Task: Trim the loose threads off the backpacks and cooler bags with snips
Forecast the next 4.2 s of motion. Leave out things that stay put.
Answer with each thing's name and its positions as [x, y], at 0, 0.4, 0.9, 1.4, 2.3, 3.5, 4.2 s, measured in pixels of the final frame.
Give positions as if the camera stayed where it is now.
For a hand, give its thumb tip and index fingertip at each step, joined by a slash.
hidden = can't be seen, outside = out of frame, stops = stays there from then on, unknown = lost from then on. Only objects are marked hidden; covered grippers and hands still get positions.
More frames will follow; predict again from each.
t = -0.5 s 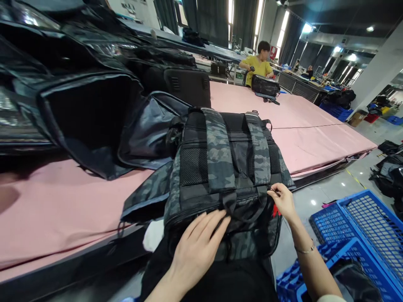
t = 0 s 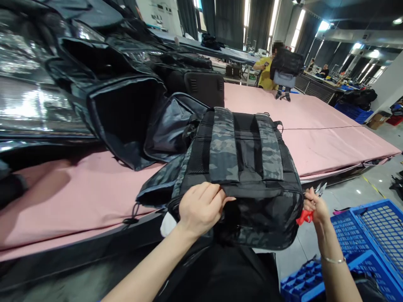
black camouflage backpack: [239, 176] [241, 181] [230, 178] [226, 167] [226, 177] [224, 177] [217, 185]
thread snips with red ribbon: [315, 200] [326, 208] [311, 206] [290, 230] [273, 236] [278, 217] [291, 192]
left hand: [231, 195]/[222, 200] [214, 190]/[209, 196] [231, 208]/[234, 198] [244, 190]/[242, 187] [250, 249]/[248, 262] [179, 173]/[187, 154] [113, 222]/[112, 229]
right hand: [311, 188]/[311, 195] [315, 201]/[320, 210] [302, 198]/[302, 207] [286, 222]/[286, 229] [260, 228]/[265, 222] [260, 212]/[273, 196] [287, 186]/[278, 194]

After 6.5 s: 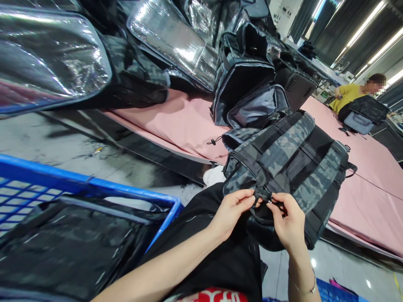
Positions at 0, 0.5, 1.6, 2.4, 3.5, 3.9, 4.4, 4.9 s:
thread snips with red ribbon: [272, 201] [290, 204] [294, 239] [293, 235] [294, 236] [321, 241] [313, 221] [302, 208]
left hand: [259, 199]/[259, 201] [256, 201]/[257, 193] [282, 218]/[282, 219] [277, 224]/[276, 234] [275, 221]/[277, 220] [289, 219]/[285, 216] [287, 187]/[285, 191] [290, 174]/[280, 181]
right hand: [273, 204]/[271, 199] [288, 206]/[287, 204] [291, 243]/[295, 239] [285, 227]/[281, 230] [288, 235]/[288, 228] [317, 244]/[318, 237] [306, 217]/[306, 212] [299, 209]/[299, 205]

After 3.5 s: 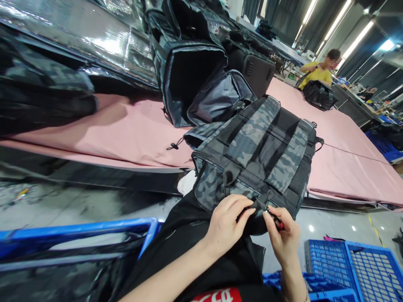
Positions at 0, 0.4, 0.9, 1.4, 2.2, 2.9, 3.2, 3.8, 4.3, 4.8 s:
black camouflage backpack: [258, 164] [260, 159] [260, 161] [262, 161] [259, 162] [260, 162] [257, 159] [239, 148] [216, 154] [221, 155]
thread snips with red ribbon: [273, 216] [297, 213] [288, 197] [277, 189] [283, 190] [302, 186] [308, 185] [249, 205] [256, 208] [257, 190]
left hand: [251, 210]/[254, 208] [264, 204]/[261, 202] [260, 174]/[258, 178] [248, 162]/[241, 171] [259, 175]/[257, 180] [225, 189]/[220, 203] [243, 176]/[232, 182] [203, 80]/[210, 84] [187, 120]/[184, 105] [66, 27]/[77, 33]
right hand: [267, 218]/[267, 211] [294, 217]/[296, 210] [281, 196]/[281, 192] [273, 191]/[275, 187] [278, 191]/[281, 187] unknown

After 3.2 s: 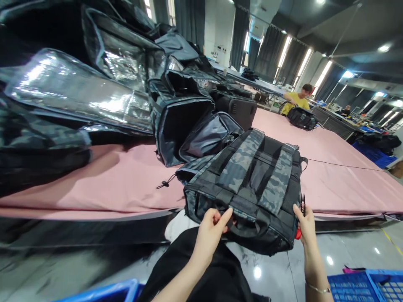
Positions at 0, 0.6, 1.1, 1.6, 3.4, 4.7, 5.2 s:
black camouflage backpack: [247, 189] [225, 184] [205, 192] [210, 192] [208, 192] [180, 186] [197, 191]
thread snips with red ribbon: [303, 207] [240, 243] [247, 245] [248, 223] [230, 194] [164, 175] [159, 182]
left hand: [233, 210]/[223, 219] [189, 133]/[195, 135] [176, 166]/[174, 153] [82, 116]/[90, 117] [148, 167]/[149, 171] [94, 180]/[107, 186] [121, 191]/[127, 194]
right hand: [295, 206]/[297, 207] [225, 243]/[230, 231] [232, 247]/[226, 244] [243, 225]/[244, 207] [232, 199]/[232, 195] [161, 178]/[165, 177] [156, 185]/[161, 184]

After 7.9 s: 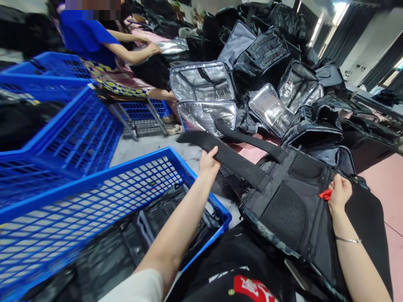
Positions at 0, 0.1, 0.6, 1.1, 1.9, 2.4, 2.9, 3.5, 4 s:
black camouflage backpack: [309, 214] [310, 213] [315, 217] [317, 225] [316, 220] [312, 218] [312, 213] [312, 216] [314, 212]
thread snips with red ribbon: [333, 187] [334, 186] [335, 219] [255, 256] [264, 265] [261, 272] [258, 280] [263, 264] [265, 263]
left hand: [219, 146]/[217, 144] [216, 148]/[211, 141] [226, 189]/[239, 186] [224, 197]/[233, 193] [239, 295]/[244, 271] [237, 295]/[243, 275] outside/[248, 285] [240, 283]/[242, 291] outside
right hand: [337, 175]/[337, 179] [341, 175]/[337, 178] [328, 222]/[325, 219] [246, 259]/[248, 250] [257, 270]/[253, 279] unknown

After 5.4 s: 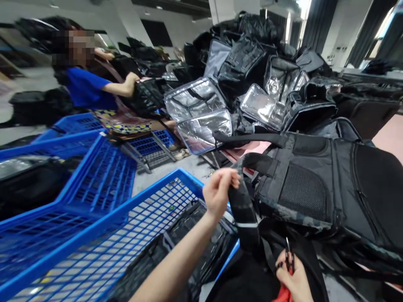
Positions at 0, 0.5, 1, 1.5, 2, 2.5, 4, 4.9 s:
black camouflage backpack: [327, 189] [333, 195] [340, 202] [329, 188] [334, 189] [334, 190] [334, 187] [335, 191]
thread snips with red ribbon: [290, 258] [292, 260] [295, 263] [299, 265] [309, 275] [326, 257] [320, 269] [317, 276]

